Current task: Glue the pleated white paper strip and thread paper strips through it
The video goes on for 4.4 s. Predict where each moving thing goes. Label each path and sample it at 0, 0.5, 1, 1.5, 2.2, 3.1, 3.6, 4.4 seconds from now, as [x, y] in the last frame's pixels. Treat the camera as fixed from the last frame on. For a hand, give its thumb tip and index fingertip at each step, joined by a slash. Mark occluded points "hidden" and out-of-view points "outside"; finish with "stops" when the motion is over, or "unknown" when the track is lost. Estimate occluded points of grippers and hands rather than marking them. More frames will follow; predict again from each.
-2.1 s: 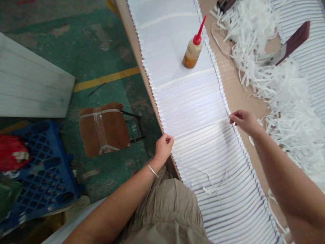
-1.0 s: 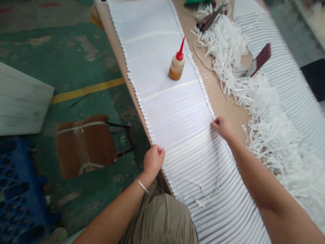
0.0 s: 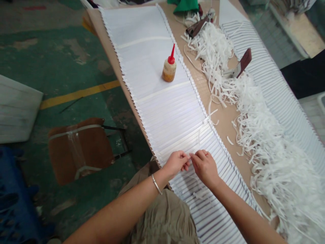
white paper strip: [199, 137] [192, 156] [192, 157] [176, 153] [182, 134] [181, 132] [184, 133] hidden
left hand: [191, 156]/[189, 161] [172, 163]/[171, 167] [176, 166]/[177, 172] [166, 155]/[165, 160] [156, 146]/[157, 150] [156, 146]/[157, 148] [155, 145]/[153, 146] [190, 149]/[191, 155]
right hand: [192, 160]/[189, 160] [211, 151]/[216, 156] [209, 124]/[210, 124] [185, 154]/[188, 158] [204, 122]/[208, 123] [203, 119]/[205, 120] [213, 115]/[214, 116] [195, 150]/[192, 153]

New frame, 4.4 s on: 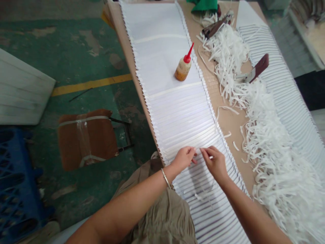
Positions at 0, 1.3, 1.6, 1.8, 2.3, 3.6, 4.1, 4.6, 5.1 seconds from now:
white paper strip: [198, 148] [187, 135] [190, 129] [190, 128] [188, 127] hidden hidden hidden hidden
white paper strip: hidden hidden hidden hidden hidden [193, 153] [184, 145] [182, 142] [187, 126]
left hand: [197, 150]/[197, 155] [162, 141]/[162, 144] [163, 138]/[163, 142] [164, 137]/[163, 141] [163, 137]/[163, 140] [193, 153]/[193, 157] [170, 149]/[171, 151] [167, 148]/[167, 151] [163, 134]/[162, 138]
right hand: [202, 151]/[198, 154] [209, 127]/[213, 130] [212, 119]/[215, 123] [212, 117]/[215, 121] [211, 117]/[212, 118] [195, 157]/[193, 144] [195, 148]/[197, 151] [197, 139]/[199, 144] [209, 117]/[212, 119]

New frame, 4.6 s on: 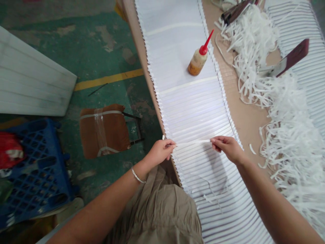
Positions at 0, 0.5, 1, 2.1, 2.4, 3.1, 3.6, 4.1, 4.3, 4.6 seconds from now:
white paper strip: [193, 142] [199, 125] [199, 121] [199, 121] hidden hidden hidden hidden hidden hidden
white paper strip: hidden hidden hidden hidden [245, 98] [189, 138] [196, 121] [196, 117] stops
left hand: [178, 147]/[177, 150] [173, 132]/[172, 136] [173, 130]/[172, 133] [172, 129]/[168, 131] [182, 129]/[181, 129] [176, 136]/[175, 141] [169, 127]/[170, 131] stops
right hand: [210, 139]/[211, 145] [224, 116]/[227, 118] [226, 110]/[227, 114] [235, 107]/[236, 107] [244, 105]/[242, 106] [204, 138]/[203, 142] [221, 112]/[225, 116] [222, 107]/[225, 111] [221, 107]/[224, 111] [220, 108]/[222, 111]

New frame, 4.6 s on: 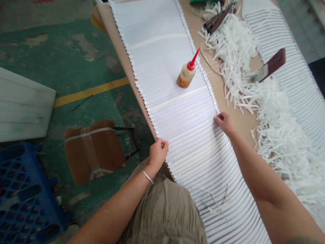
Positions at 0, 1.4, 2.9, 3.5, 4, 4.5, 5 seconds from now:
white paper strip: hidden [229, 105] [191, 127] [189, 126] [190, 125] hidden hidden
white paper strip: hidden hidden hidden hidden hidden [235, 109] [198, 150]
left hand: [167, 143]/[167, 147] [188, 150]/[191, 151] [165, 140]/[165, 144] [164, 140]/[163, 144] [163, 140]/[161, 142] [172, 144]/[175, 143] [178, 152]/[178, 158]
right hand: [214, 117]/[216, 119] [230, 116]/[229, 118] [215, 112]/[218, 115] [214, 113]/[215, 115] [220, 108]/[224, 109] [230, 123]/[231, 127] [220, 150]/[220, 156]

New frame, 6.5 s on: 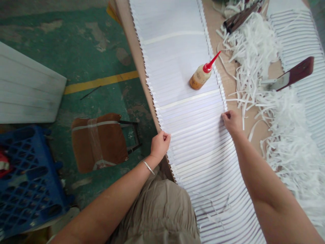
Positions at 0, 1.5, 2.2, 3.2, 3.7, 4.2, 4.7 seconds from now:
white paper strip: hidden [247, 121] [246, 120] hidden [227, 160] [195, 144] [196, 124]
left hand: [169, 136]/[168, 141] [182, 153]/[185, 152] [193, 157]/[197, 157] [193, 156]/[196, 156] [222, 165]/[231, 162] [173, 148]/[172, 151] [168, 132]/[167, 136]
right hand: [222, 115]/[223, 117] [244, 137]/[244, 137] [247, 136]/[246, 136] unknown

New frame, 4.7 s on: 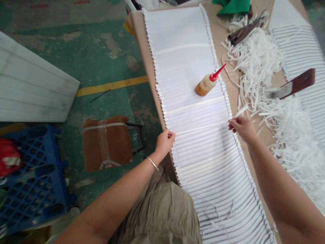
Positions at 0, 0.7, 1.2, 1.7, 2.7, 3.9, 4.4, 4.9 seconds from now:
white paper strip: hidden hidden hidden [244, 112] [199, 133] [200, 121] [200, 120] hidden
left hand: [174, 135]/[174, 138] [174, 133]/[173, 137] [173, 134]/[171, 136] [178, 139]/[178, 138] [176, 136]/[175, 139] [173, 129]/[172, 132] [172, 129]/[170, 131] [185, 143]/[189, 142]
right hand: [227, 120]/[230, 123] [228, 116]/[229, 118] [231, 115]/[233, 116] [242, 116]/[243, 118] [220, 131]/[222, 133] [226, 113]/[227, 115] [233, 112]/[235, 112] unknown

